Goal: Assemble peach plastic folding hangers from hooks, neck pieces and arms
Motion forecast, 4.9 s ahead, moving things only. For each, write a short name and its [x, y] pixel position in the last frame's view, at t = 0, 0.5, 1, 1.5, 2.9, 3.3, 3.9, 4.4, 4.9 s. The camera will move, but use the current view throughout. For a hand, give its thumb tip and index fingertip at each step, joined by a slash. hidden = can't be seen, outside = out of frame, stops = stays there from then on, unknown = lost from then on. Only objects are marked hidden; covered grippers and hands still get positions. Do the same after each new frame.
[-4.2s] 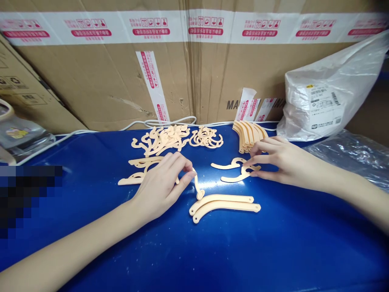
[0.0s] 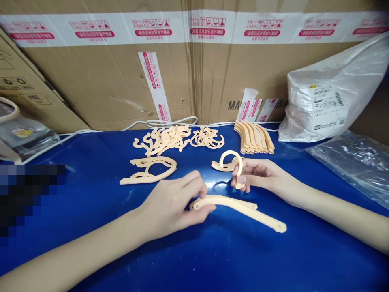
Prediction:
peach plastic hanger hook: [239, 159] [240, 159] [239, 158] [235, 155] [233, 157] [232, 157] [230, 159] [235, 159] [236, 159]
peach curved hanger arm: [240, 208] [197, 171] [199, 175] [199, 191] [205, 188] [208, 189] [211, 190] stops
left hand: [210, 204]/[200, 202] [187, 151]/[185, 160] [200, 176]/[197, 179] [211, 202]/[203, 186] [206, 193]/[213, 184] [208, 195]/[216, 181] [210, 196]/[215, 184] [205, 194]/[216, 182] [205, 194]/[216, 183]
right hand: [237, 180]/[235, 179] [238, 179]/[235, 178] [237, 178]/[235, 177] [234, 171]/[233, 171] [229, 176]/[227, 159] [230, 174]/[225, 152] [227, 178]/[223, 158] [227, 179]/[230, 160] [229, 177]/[232, 153]

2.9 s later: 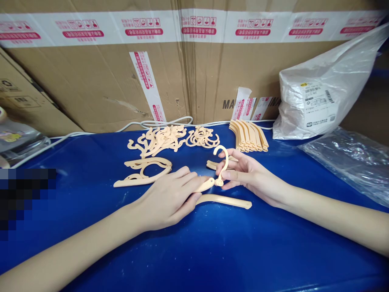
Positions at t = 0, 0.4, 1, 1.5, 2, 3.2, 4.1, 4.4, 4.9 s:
right hand: [222, 175]/[220, 158] [223, 173]/[218, 151] [220, 177]/[216, 157] [221, 178]/[224, 159] [222, 176]/[226, 152] [220, 174]/[225, 160] [222, 172]/[220, 145] [221, 174]/[218, 150] [223, 174]/[218, 149]

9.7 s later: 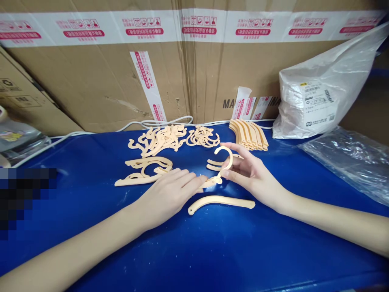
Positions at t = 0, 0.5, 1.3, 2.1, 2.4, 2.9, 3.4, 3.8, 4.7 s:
peach plastic hanger hook: [231, 157] [233, 155] [232, 157] [233, 157] [232, 158] [235, 157] [206, 143] [190, 150] [200, 156]
peach curved hanger arm: [205, 185] [206, 185] [206, 186] [206, 186] [206, 186] [204, 184] [184, 189] [171, 209] [171, 215]
peach curved hanger arm: [221, 200] [221, 200] [221, 200] [221, 200] [221, 200] [221, 200] [221, 200] [209, 203] [217, 187]
left hand: [198, 188]/[206, 181] [198, 188]/[206, 181] [197, 188]/[207, 178] [200, 189]/[207, 182] [200, 189]/[207, 182] [202, 187]/[205, 179] [199, 185]/[202, 174] [196, 166]/[204, 173] [203, 177]/[209, 172]
right hand: [223, 172]/[220, 147] [223, 173]/[221, 146] [222, 172]/[220, 145] [223, 173]/[220, 146] [222, 175]/[219, 149] [221, 174]/[224, 149] [223, 192]/[218, 165] [221, 201]/[213, 199] [219, 194]/[221, 187]

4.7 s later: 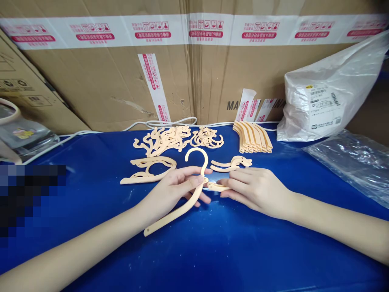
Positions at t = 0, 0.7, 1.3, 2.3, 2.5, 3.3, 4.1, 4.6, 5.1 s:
peach plastic hanger hook: [205, 157] [211, 162] [210, 164] [210, 165] [209, 165] [214, 167] [215, 168] [223, 170] [223, 169]
peach curved hanger arm: [177, 213] [179, 215] [176, 220] [176, 217] [176, 217] [180, 216] [183, 216] [149, 198] [151, 193]
peach curved hanger arm: [222, 187] [224, 188] [223, 193] [228, 202] [228, 201] [228, 201] [229, 200] [228, 199] [225, 195]
left hand: [209, 177]/[214, 172] [211, 184]/[219, 183] [213, 191]/[211, 191] [212, 196]/[211, 196] [212, 194]/[213, 195] [211, 187]/[218, 200] [213, 189]/[207, 214] [216, 205]/[204, 205] [217, 202]/[200, 198]
right hand: [224, 195]/[225, 188] [224, 191]/[227, 186] [222, 196]/[233, 193] [223, 206]/[239, 204] [223, 206]/[239, 204] [223, 204]/[235, 202] [224, 205]/[233, 204] [221, 204]/[234, 203] [224, 201]/[230, 194]

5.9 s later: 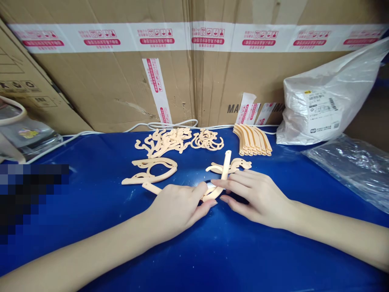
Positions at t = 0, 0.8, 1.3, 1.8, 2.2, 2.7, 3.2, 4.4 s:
peach plastic hanger hook: [221, 170] [224, 167] [219, 169] [210, 178] [210, 183] [209, 186] [210, 183] [233, 179]
peach curved hanger arm: [155, 190] [209, 205] [211, 203] [210, 196] [208, 199] [206, 196] [207, 196] [237, 191]
peach curved hanger arm: [224, 174] [230, 165] [225, 164] [218, 173] [217, 177] [214, 178] [214, 175] [231, 173]
left hand: [215, 201]/[202, 200] [208, 208]/[204, 205] [206, 204]/[208, 203] [210, 196]/[207, 193] [213, 202]/[205, 194] [213, 202]/[203, 192] [213, 201]/[199, 195] [207, 195]/[218, 187]
right hand: [225, 198]/[214, 186] [228, 184]/[232, 188] [229, 185]/[223, 175] [227, 185]/[219, 171] [227, 187]/[216, 174] [226, 188]/[217, 177] [229, 183]/[221, 174] [245, 170]/[245, 173]

